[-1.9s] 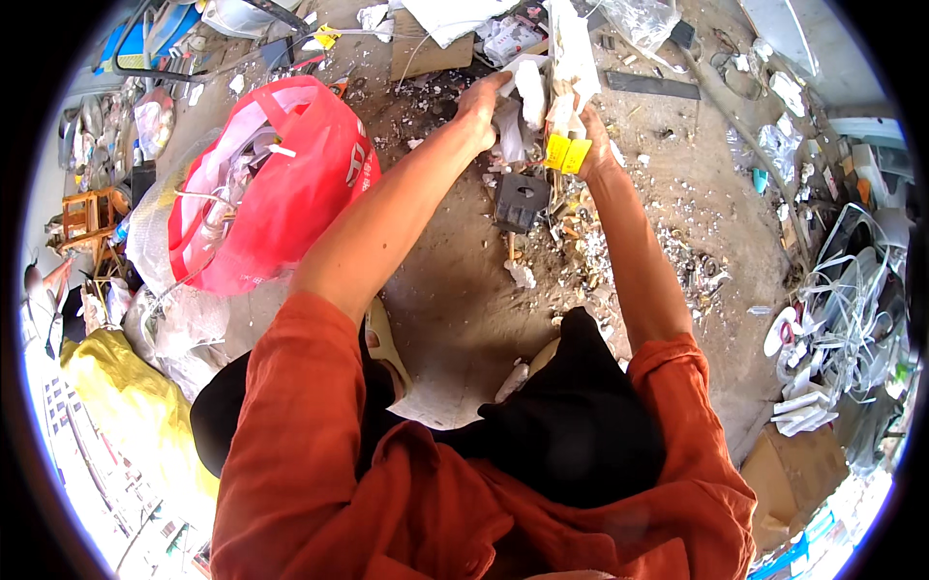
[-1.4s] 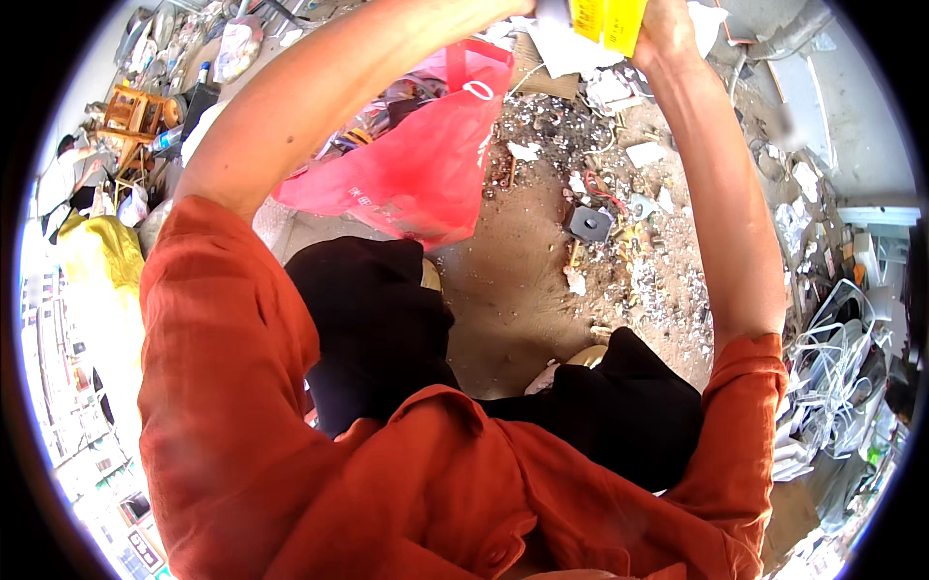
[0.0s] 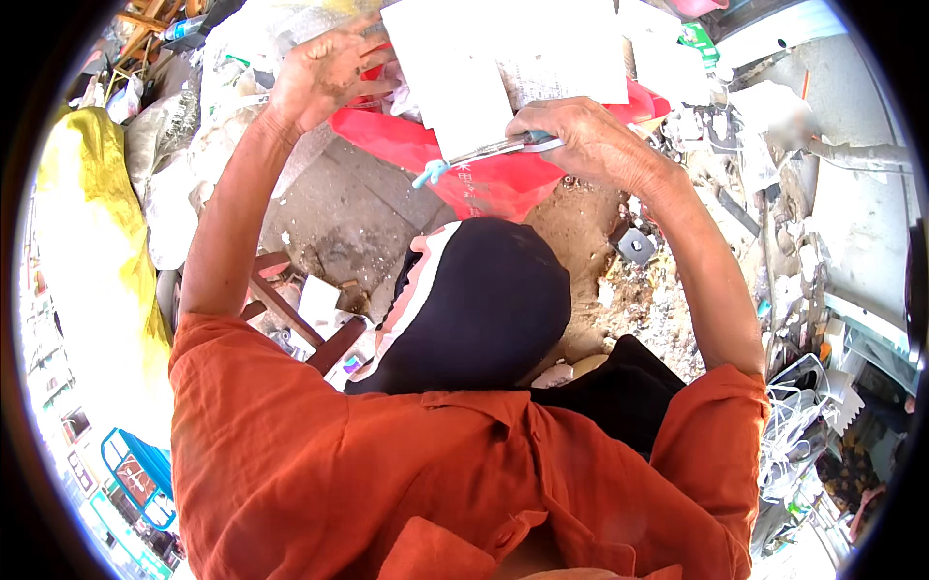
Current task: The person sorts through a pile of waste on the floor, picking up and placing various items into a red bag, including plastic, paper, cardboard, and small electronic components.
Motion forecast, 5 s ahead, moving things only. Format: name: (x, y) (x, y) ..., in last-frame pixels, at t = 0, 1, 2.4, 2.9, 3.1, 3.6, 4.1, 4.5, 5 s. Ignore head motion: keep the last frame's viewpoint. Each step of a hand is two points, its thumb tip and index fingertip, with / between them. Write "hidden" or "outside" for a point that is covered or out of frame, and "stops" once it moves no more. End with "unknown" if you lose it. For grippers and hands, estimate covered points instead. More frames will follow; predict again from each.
red tote bag: (486, 171) (488, 152) (466, 103) (516, 97) (488, 98) stops
bundle of paper and plastic scraps: (501, 65) (453, 62) hidden hidden hidden hidden hidden hidden hidden
white foam sheet: (677, 78) (677, 78) (677, 78) (677, 78) (677, 78) (692, 80) (667, 72) (659, 97) (664, 108)
crumpled clear plastic bag: (750, 165) (750, 165) (750, 165) (750, 165) (750, 165) (739, 156) (716, 230) (693, 78) (703, 111)
left hand: (351, 25)/(392, 20) (387, 52)/(390, 37) (474, 44)/(474, 31) outside/(556, 0) (668, 22)/(662, 22) (655, 42)/(651, 16) (640, 77)/(630, 34) (647, 100)/(615, 87) (657, 115)/(644, 101)
right hand: (549, 139)/(516, 129) (550, 115)/(547, 91) (577, 126)/(571, 123) (715, 171)/(711, 173) (723, 199)/(737, 195) (724, 161)/(734, 151) (731, 227)/(723, 221) (715, 77)/(707, 67) (726, 108)/(716, 98)

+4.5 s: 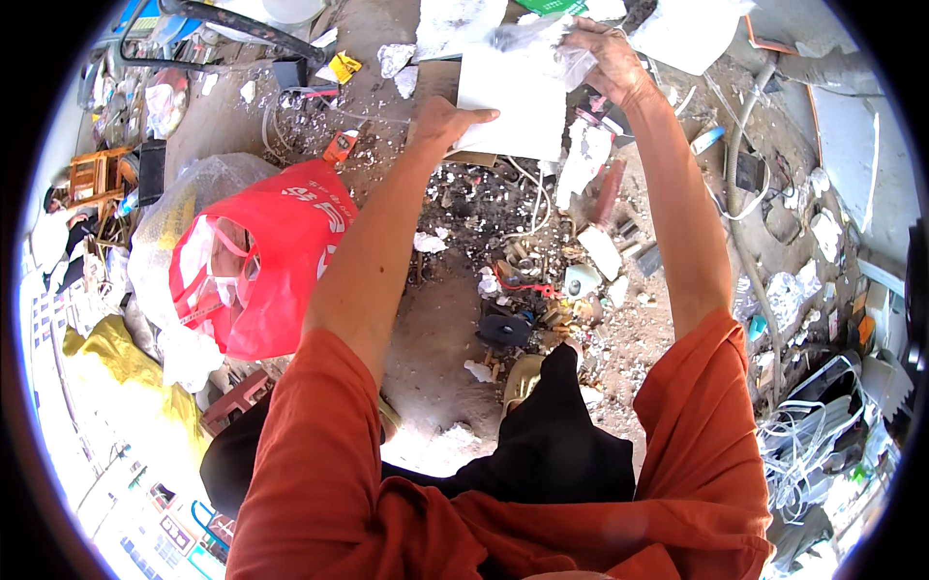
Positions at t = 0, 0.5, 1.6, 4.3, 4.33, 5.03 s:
white foam sheet: (511, 104) (499, 133) (514, 106) (605, 242) (615, 253) (630, 355)
dirty white foam sheet: (457, 25) (457, 25) hidden (669, 204) (679, 219) (637, 335)
crumpled clear plastic bag: (549, 51) (585, 90) (578, 154) (363, 296) (341, 296) (228, 253)
left hand: (490, 122)/(457, 120) (485, 153)/(473, 136) (566, 192)/(547, 141) (309, 274)/(326, 230) (283, 272)/(295, 228) (205, 265)/(209, 226)
right hand: (566, 36)/(554, 25) (610, 71)/(590, 63) (619, 160)/(563, 97) (684, 254)/(694, 227) (693, 263)/(711, 235) (739, 238)/(748, 223)

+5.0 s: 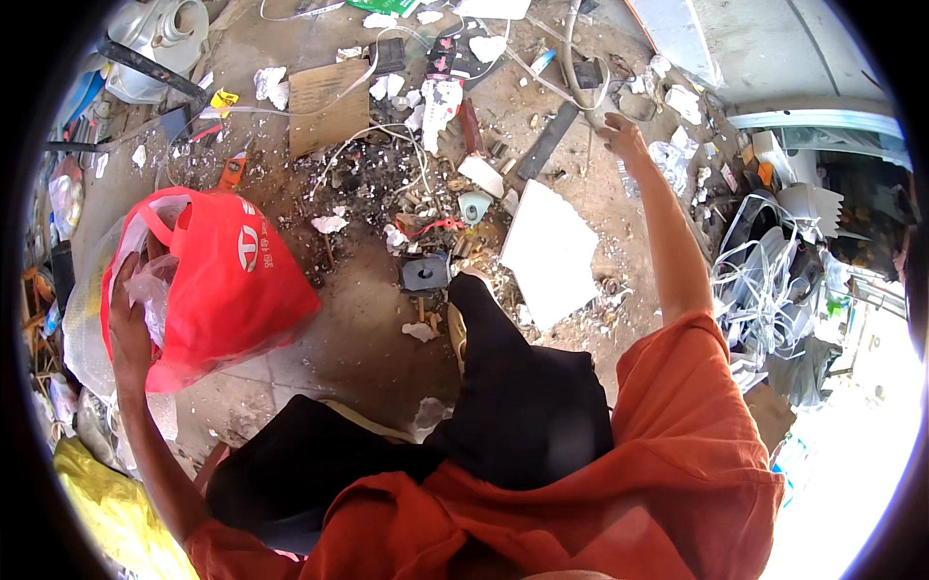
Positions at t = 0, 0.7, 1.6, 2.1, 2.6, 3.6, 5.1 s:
flat brown cardboard piece: (330, 107) (330, 107) (330, 107) (330, 107) (322, 143) (349, 57) (155, 336)
long clear plastic strip: hidden (485, 48) (412, 72) (457, 70) (471, 57) (509, 24) (327, 123)
left hand: (132, 303)/(130, 263) (209, 354)/(218, 303) (235, 378)/(248, 347) (256, 360)/(263, 330) (281, 364)/(284, 335) (238, 340)/(230, 320) (124, 377)/(113, 358)
right hand: (596, 129)/(601, 118) (454, 81)/(436, 72) (569, 206)/(577, 208) (384, 130)/(397, 119) (339, 127)/(342, 80) (421, 38)/(426, 24) (177, 333)/(149, 317)

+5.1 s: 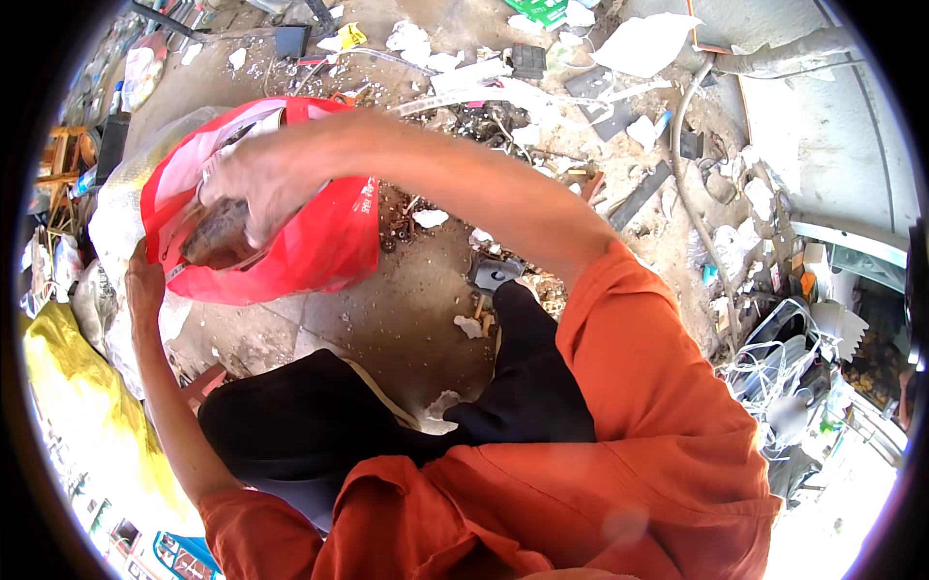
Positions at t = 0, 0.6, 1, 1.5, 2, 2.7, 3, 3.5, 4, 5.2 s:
red tote bag: (276, 210) (275, 179) stops
green brake shoe box: (540, 9) (551, 19) (514, 18) (360, 40) (314, 23) (365, 18) (420, 18) (699, 114) (758, 315) (638, 432)
small black plastic casing: (527, 61) (527, 61) (527, 61) (527, 61) (527, 61) (585, 52) (603, 70) (592, 225) (718, 510) hidden
long clear plastic strip: (464, 99) (402, 113) stops
left hand: (151, 260)/(146, 236) (174, 204)/(172, 164) (210, 149)/(202, 116) (377, 96)/outside (362, 73)/outside unknown
right hand: (251, 239)/(221, 210) (553, 8)/(555, 13) (546, 2)/outside (399, 22)/(381, 12) (503, 16)/outside (591, 39)/(572, 32) (618, 69)/(609, 63) (559, 259)/(608, 214) (708, 505)/(746, 501) (614, 463)/(626, 437)

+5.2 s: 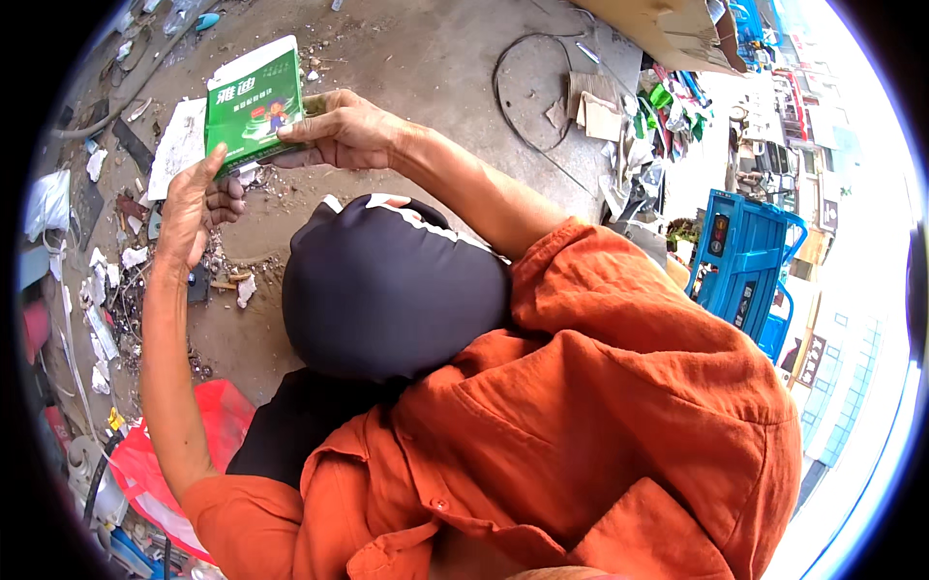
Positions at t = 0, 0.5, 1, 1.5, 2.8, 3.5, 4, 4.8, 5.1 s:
green brake shoe box: (255, 104) (204, 134) (198, 157) (182, 256) (196, 265) (192, 255) (185, 288) (163, 280) (153, 290)
left hand: (222, 153)/(237, 166) (238, 133)/(243, 154) (246, 154)/(210, 99) (251, 183)/(255, 171) (242, 152)/(253, 161) (250, 167)/(243, 168) (251, 180)/(238, 192) (195, 157)/(209, 159) (196, 161)/(213, 167)
right hand: (285, 133)/(263, 120) (307, 111)/(297, 115) (301, 110)/(279, 133) (266, 161)/(261, 154) (285, 134)/(257, 129) (242, 121)/(228, 115) (245, 148)/(238, 147) (256, 189)/(231, 167) (270, 194)/(236, 162)

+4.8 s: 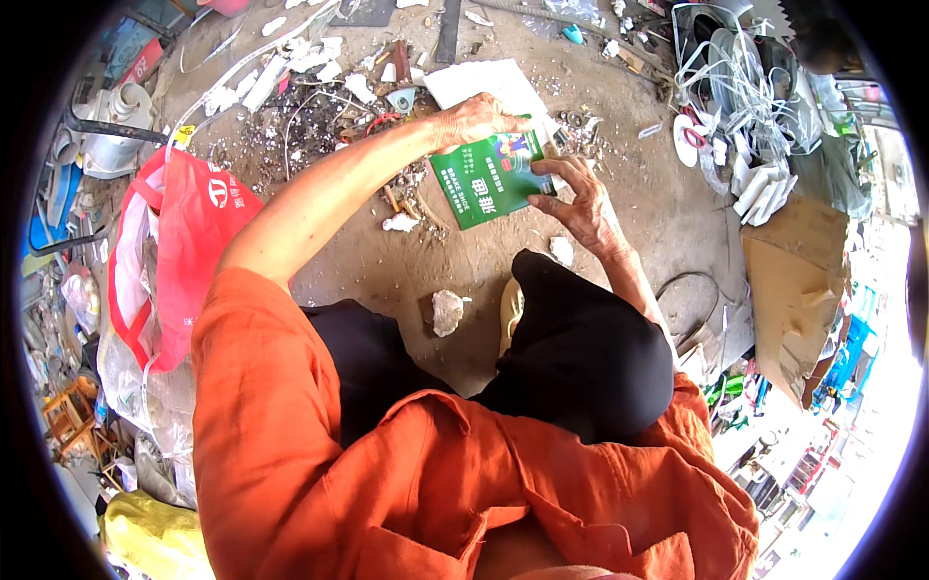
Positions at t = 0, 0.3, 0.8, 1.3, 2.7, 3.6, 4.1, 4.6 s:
white foam sheet: (493, 90) (493, 90) (493, 90) (493, 90) (493, 90) (514, 130) (556, 173) (555, 167)
dirty white foam sheet: (473, 81) (473, 81) (473, 81) (473, 81) (473, 81) (517, 99) (569, 128) (562, 107)
green brake shoe box: (491, 175) (495, 176) (522, 146) (552, 160) (716, 352) (710, 373) stops
left hand: (526, 124)/(523, 135) (531, 131)/(530, 148) (525, 88)/(527, 104) (544, 121)/(540, 126) (457, 170)/(449, 173) (445, 126)/(437, 131) (480, 162)/(463, 157) (459, 142)/(419, 166)
right hand: (536, 200)/(541, 167) (541, 215)/(545, 168) (585, 154)/(588, 137) (586, 154)/(584, 148) (706, 361)/(699, 367) (489, 138)/(506, 134) (502, 124)/(513, 140) (490, 153)/(504, 150)

